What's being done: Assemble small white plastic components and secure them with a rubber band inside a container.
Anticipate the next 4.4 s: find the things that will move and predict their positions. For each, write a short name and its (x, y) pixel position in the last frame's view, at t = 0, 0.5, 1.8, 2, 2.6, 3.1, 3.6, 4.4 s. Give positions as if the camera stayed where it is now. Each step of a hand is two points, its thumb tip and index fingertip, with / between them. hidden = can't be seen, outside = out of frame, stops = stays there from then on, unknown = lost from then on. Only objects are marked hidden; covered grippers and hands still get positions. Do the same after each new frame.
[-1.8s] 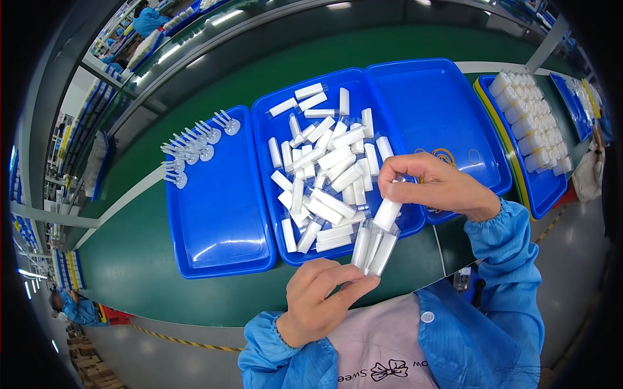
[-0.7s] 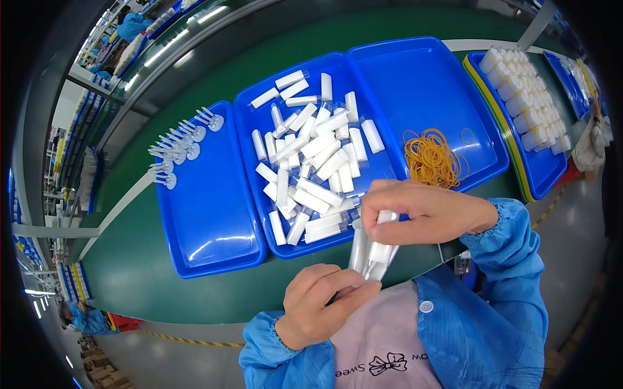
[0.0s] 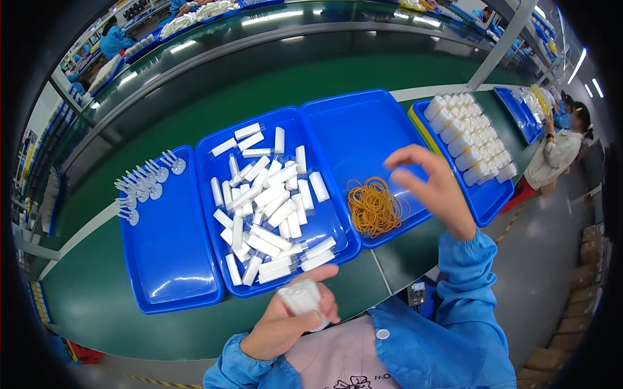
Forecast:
pronged base with white tubes: (304, 301) (272, 297) (241, 310) (264, 318) (287, 295) (294, 276) (472, 250) (514, 178)
yellow rubber band: (402, 177) (402, 174) (302, 296) (292, 297) (290, 296) hidden hidden hidden
left hand: (320, 318)/(329, 279) (309, 310)/(295, 276) (250, 315)/(279, 281) (250, 317)/(276, 258) (319, 304)/(282, 247) (303, 305)/(276, 251) (322, 332)/(320, 254) (162, 234)/(162, 219)
right hand: (394, 186)/(388, 169) (409, 171)/(411, 171) (382, 291)/(349, 262) (332, 301)/(300, 259) (306, 310)/(291, 290) (304, 307)/(285, 296) (455, 254)/(461, 232) (509, 179)/(520, 169)

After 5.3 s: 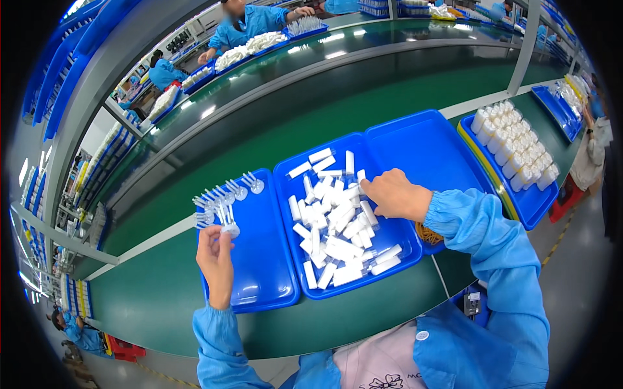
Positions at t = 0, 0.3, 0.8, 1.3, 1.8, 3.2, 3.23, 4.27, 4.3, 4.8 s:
clear pronged plastic base: (229, 224) (270, 276) (348, 311) (347, 313) (348, 316) (357, 308) (357, 307) (335, 292) (334, 292) (358, 303)
white plastic tube: (362, 180) (377, 207) (370, 253) (372, 259) (375, 277) (370, 296) (370, 296) hidden hidden hidden
white plastic tube: (386, 265) (386, 265) (386, 265) (386, 265) hidden (381, 256) (381, 256) (343, 274) (343, 274) hidden
white plastic tube: hidden hidden hidden hidden hidden hidden hidden (380, 255) (382, 251) (387, 231)
left hand: (227, 232)/(224, 228) (267, 285)/(263, 273) (344, 314)/(341, 309) (344, 316)/(343, 308) (346, 317)/(338, 311) (350, 318)/(358, 315) (351, 319)/(359, 315) (330, 299)/(328, 290) (330, 299)/(328, 290) (352, 313)/(358, 306)
right hand: (381, 204)/(373, 188) (379, 212)/(373, 199) (377, 238)/(369, 229) (379, 243)/(372, 236) (381, 259)/(378, 253) (382, 259)/(377, 259) (381, 260)/(377, 260) (392, 252)/(384, 247) (394, 250)/(385, 244) (375, 238)/(382, 228)

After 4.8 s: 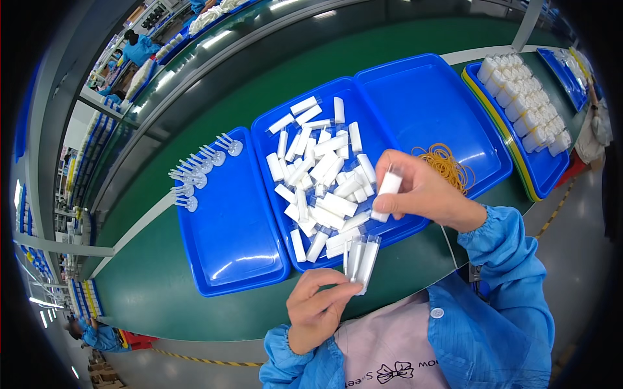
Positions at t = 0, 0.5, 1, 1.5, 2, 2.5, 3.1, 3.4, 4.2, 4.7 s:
clear pronged plastic base: (356, 280) (368, 277) (369, 277) (372, 290) (359, 285) (284, 273) (363, 284) (358, 285) (374, 276) (355, 284)
white plastic tube: (387, 194) (376, 222) (381, 225) (384, 250) (362, 270) hidden hidden hidden hidden hidden
white plastic tube: hidden hidden hidden hidden hidden (360, 200) (374, 222) (377, 233) hidden hidden
left hand: (349, 291)/(355, 284) (359, 298)/(373, 287) (357, 301)/(374, 285) (355, 313)/(377, 301) (344, 286)/(340, 281) (282, 282)/(276, 274) (347, 308)/(366, 290) (345, 310)/(364, 292) (372, 298)/(333, 253) (362, 294)/(371, 254)
right hand: (373, 203)/(380, 191) (367, 189)/(365, 213) (372, 199)/(369, 204) (369, 239)/(369, 231) (357, 252)/(348, 237) (381, 201)/(375, 195) (377, 199)/(369, 190) (377, 210)/(369, 200) (371, 275)/(366, 258) (469, 164)/(471, 157)

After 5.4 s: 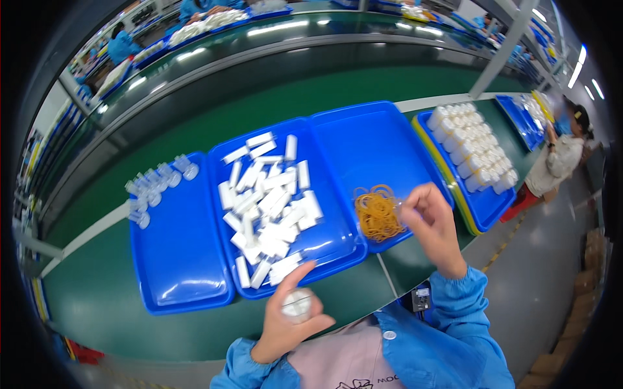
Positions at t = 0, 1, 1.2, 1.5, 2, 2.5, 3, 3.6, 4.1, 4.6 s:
clear pronged plastic base: (298, 305) (280, 304) (283, 307) (306, 311) (319, 288) (317, 287) (504, 204) (498, 188) stops
yellow rubber band: (397, 204) (320, 308) (325, 296) (313, 295) (312, 287) (313, 285) hidden hidden hidden hidden
clear pronged plastic base: hidden hidden hidden hidden hidden hidden hidden (136, 206) (131, 218) (180, 293)
left hand: (336, 320)/(312, 263) (269, 307)/(289, 294) (229, 291)/(291, 293) (281, 311)/(303, 265) (338, 308)/(305, 252) (338, 306)/(298, 249) (184, 235)/(188, 228) (139, 215)/(133, 205) (132, 222)/(130, 217) (180, 297)/(172, 293)
right hand: (403, 215)/(406, 208) (368, 331)/(359, 321) (395, 288)/(374, 256) (343, 313)/(319, 265) (322, 305)/(315, 288) (324, 304)/(316, 292) (504, 210)/(516, 192) (499, 190)/(507, 176) (415, 230)/(416, 204) (292, 273)/(271, 269)

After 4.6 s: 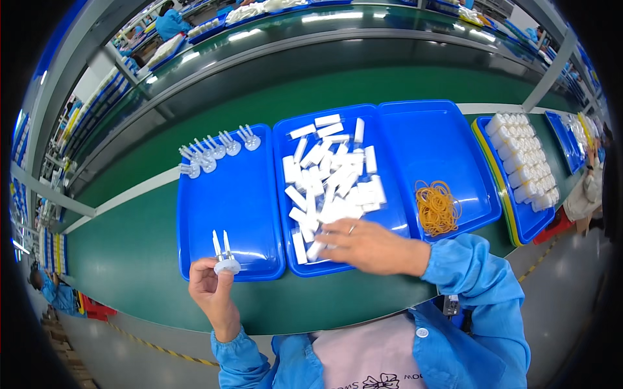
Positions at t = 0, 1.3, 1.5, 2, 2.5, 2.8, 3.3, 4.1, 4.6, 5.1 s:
clear pronged plastic base: (226, 263) (252, 271) (286, 288) (348, 299) (355, 309) (356, 312) (340, 286) (304, 280) (337, 295) (351, 301)
white plastic tube: hidden (364, 219) (387, 213) (376, 238) (383, 253) (388, 260) (346, 260) (306, 254) (353, 276) (371, 287)
white plastic tube: hidden (358, 209) (358, 209) (358, 209) (358, 209) (358, 209) (358, 209) (354, 223) (386, 219) (387, 244)
left hand: (225, 266)/(217, 262) (255, 274)/(243, 269) (287, 290)/(278, 286) (348, 303)/(344, 294) (353, 312)/(345, 304) (355, 311)/(346, 305) (337, 287)/(329, 280) (301, 283)/(296, 275) (335, 303)/(343, 299) (345, 314)/(360, 306)
right hand: (344, 255)/(323, 248) (369, 227)/(364, 206) (389, 214)/(385, 198) (380, 229)/(373, 209) (386, 248)/(388, 228) (387, 257)/(389, 236) (367, 234)/(367, 210) (371, 226)/(365, 216) (401, 202)/(394, 211) (392, 217)/(390, 232)

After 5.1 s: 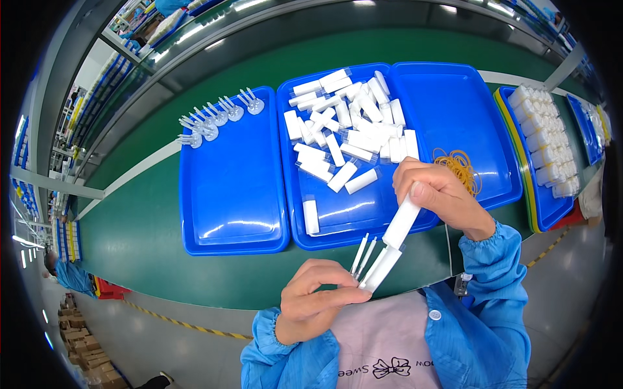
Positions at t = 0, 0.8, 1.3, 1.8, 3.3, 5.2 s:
clear pronged plastic base: (358, 283) (354, 286) (312, 251) (344, 270) (261, 251) (337, 284)
white plastic tube: (402, 222) (374, 269) (324, 227) (359, 251) hidden hidden
white plastic tube: (361, 181) (361, 181) (359, 184) (378, 197) (259, 224) hidden
white plastic tube: (311, 216) (311, 216) (311, 216) (311, 216) (310, 217) (340, 248)
left hand: (351, 296)/(367, 290) (355, 286)/(341, 264) (314, 255)/(308, 242) (340, 271)/(345, 264) (256, 257)/(250, 245) (331, 294)/(344, 285)
right hand: (408, 191)/(406, 206) (380, 258)/(385, 251) (374, 186)/(374, 174) (389, 174)/(383, 183) (312, 215)/(317, 193) (337, 231)/(333, 220)

